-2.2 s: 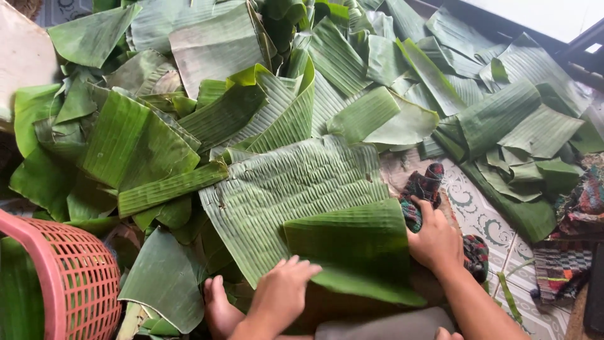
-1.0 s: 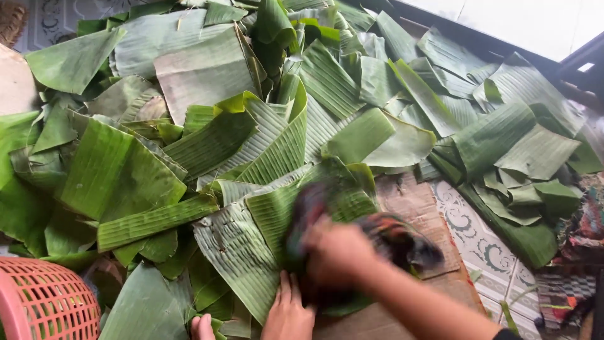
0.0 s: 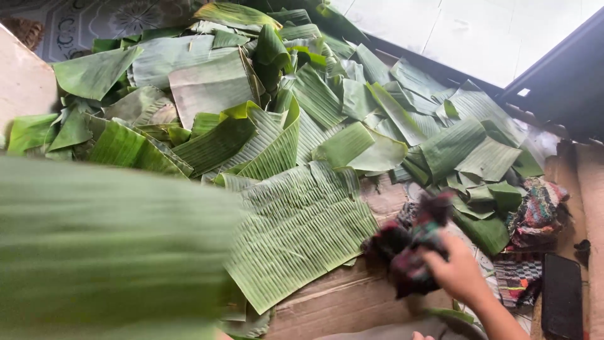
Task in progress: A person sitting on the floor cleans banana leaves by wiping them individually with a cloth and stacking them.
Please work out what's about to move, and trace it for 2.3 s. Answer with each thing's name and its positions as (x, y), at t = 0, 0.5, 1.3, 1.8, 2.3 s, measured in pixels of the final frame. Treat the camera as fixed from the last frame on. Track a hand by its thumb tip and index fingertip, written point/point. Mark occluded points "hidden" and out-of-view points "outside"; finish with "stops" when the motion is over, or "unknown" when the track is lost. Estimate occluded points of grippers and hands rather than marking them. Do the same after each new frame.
left hand: (233, 266)/(228, 261) (207, 300)/(213, 292) stops
right hand: (433, 254)/(441, 226) (389, 255)/(405, 223) (392, 250)/(409, 219) stops

